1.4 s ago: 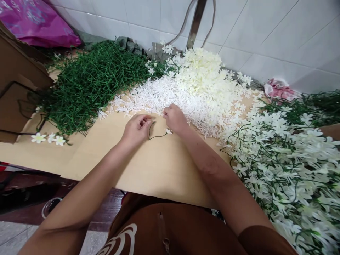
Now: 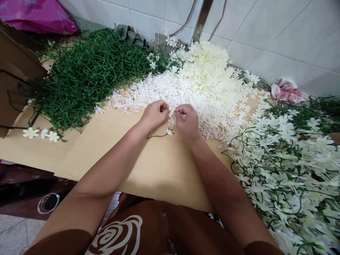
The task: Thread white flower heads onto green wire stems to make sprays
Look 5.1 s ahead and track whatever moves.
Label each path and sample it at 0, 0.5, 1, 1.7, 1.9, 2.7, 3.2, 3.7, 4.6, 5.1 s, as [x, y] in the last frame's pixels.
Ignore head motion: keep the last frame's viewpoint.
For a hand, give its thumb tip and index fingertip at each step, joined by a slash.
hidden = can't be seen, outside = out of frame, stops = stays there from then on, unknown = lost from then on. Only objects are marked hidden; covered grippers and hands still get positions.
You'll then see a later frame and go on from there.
white flower head: [172, 112] [172, 110] [171, 111] [172, 112] [173, 111] [168, 121] stops
left hand: [168, 111]/[167, 111] [169, 112]/[168, 111] [172, 113]/[169, 111] [173, 113]/[171, 110] [175, 114]/[171, 111] [160, 126]/[158, 125] [165, 124]/[162, 121] [167, 123]/[165, 121] [166, 119]/[163, 125] [166, 117]/[162, 125]
right hand: [175, 113]/[174, 114] [174, 111]/[171, 115] [172, 111]/[174, 112] [175, 111]/[176, 112] [175, 111]/[176, 112] [168, 119]/[171, 120] [167, 121]/[169, 121] stops

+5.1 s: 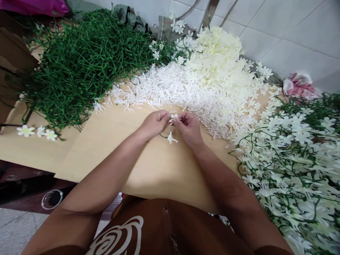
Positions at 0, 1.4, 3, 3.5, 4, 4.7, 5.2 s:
green wire stem with white flower: [161, 135] [165, 136] [288, 146] hidden hidden hidden hidden
white flower head: [173, 118] [171, 119] outside hidden hidden hidden hidden
left hand: [171, 115]/[167, 123] [172, 116]/[167, 123] [172, 105]/[176, 123] [177, 118]/[178, 125] [173, 122]/[172, 125] [156, 108]/[164, 104] [159, 101]/[160, 106]
right hand: [172, 119]/[176, 119] [168, 120]/[175, 121] [249, 113]/[245, 109] [182, 77]/[186, 80] [140, 78]/[138, 80] [180, 114]/[177, 118] [179, 120]/[175, 124]

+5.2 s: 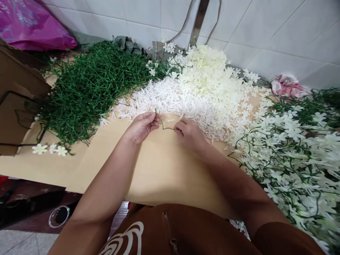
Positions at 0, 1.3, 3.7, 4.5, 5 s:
green wire stem: [163, 127] [173, 150] [174, 147] [172, 147] [171, 147]
left hand: [158, 112]/[159, 116] [181, 122]/[181, 123] [181, 119]/[179, 119] stops
right hand: [178, 127]/[175, 131] [191, 118]/[189, 120] [186, 120]/[185, 122] stops

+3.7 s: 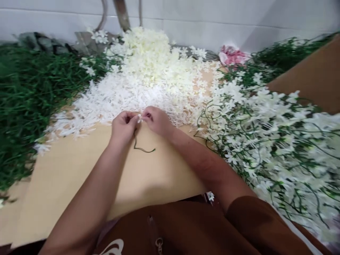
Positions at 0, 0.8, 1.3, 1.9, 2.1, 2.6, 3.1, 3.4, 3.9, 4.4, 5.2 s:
green wire stem: [139, 148] [136, 149] [136, 149] [136, 149] [136, 149] [121, 148] [120, 145] [124, 145] [119, 150] [115, 152] [118, 150]
white flower head: [140, 118] [138, 117] [138, 117] [138, 118] [138, 118] [136, 124] [138, 121] [138, 121] [136, 124] [136, 129] [140, 124]
left hand: [137, 117]/[134, 117] [136, 117]/[134, 118] [135, 118]/[134, 118] [136, 119]/[135, 118] [136, 117]/[135, 118] [136, 131]/[134, 131] [136, 126]/[136, 126] [136, 124]/[135, 125] [136, 126]/[134, 127] [137, 128]/[133, 129] [140, 121]/[138, 132]
right hand: [142, 116]/[142, 119] [141, 116]/[142, 119] [140, 116]/[142, 120] [139, 117]/[141, 121] [141, 118]/[143, 120] [134, 124]/[138, 121] [133, 124]/[142, 122] [135, 123]/[143, 122] [130, 128]/[140, 125] [127, 133]/[140, 127] [137, 129]/[143, 123]

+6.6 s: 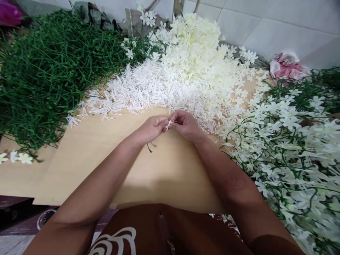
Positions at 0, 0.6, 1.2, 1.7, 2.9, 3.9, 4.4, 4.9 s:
green wire stem: [149, 146] [154, 125] [162, 140] [166, 140] [159, 140] [159, 141] [157, 142] [156, 142]
white flower head: [169, 125] [177, 117] [182, 147] [181, 139] [180, 142] [179, 143] [179, 146] [177, 142]
white flower head: hidden hidden hidden [209, 104] [164, 113] [164, 115] [161, 118] [162, 121]
left hand: [175, 121]/[164, 130] [151, 123]/[152, 116] [166, 130]/[165, 126] [168, 115]/[172, 113] [164, 113]/[160, 113] [166, 115]/[163, 113] [167, 119]/[161, 119] [157, 127]/[154, 126]
right hand: [164, 129]/[173, 123] [175, 117]/[179, 117] [210, 106]/[210, 105] [209, 104]/[212, 104] [181, 117]/[178, 119] [167, 115]/[166, 119] [159, 119]/[163, 114] [160, 121]/[167, 119]

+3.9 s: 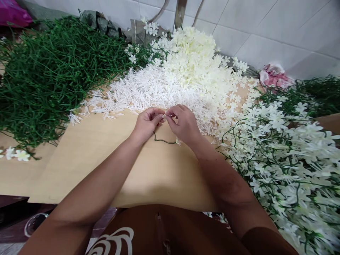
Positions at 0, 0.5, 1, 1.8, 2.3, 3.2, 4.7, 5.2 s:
green wire stem: [159, 140] [158, 140] [156, 141] [142, 138] [144, 143] [144, 141] hidden hidden
white flower head: [178, 142] [179, 143] [176, 142] [136, 153] [145, 159] [146, 160] hidden hidden
white flower head: [165, 115] [162, 117] [163, 120] [164, 120] [162, 126] [162, 124] hidden hidden
left hand: [167, 115]/[164, 114] [168, 118]/[162, 118] [157, 127]/[155, 126] [164, 123]/[161, 122] [161, 125]/[157, 126] [164, 124]/[159, 125] [164, 113]/[165, 122] [155, 105]/[155, 112]
right hand: [168, 115]/[167, 119] [160, 118]/[164, 114] [161, 120]/[167, 119] [162, 122]/[168, 121] [158, 128]/[165, 126] [158, 126]/[166, 123] [207, 97]/[210, 86] [163, 116]/[161, 116]

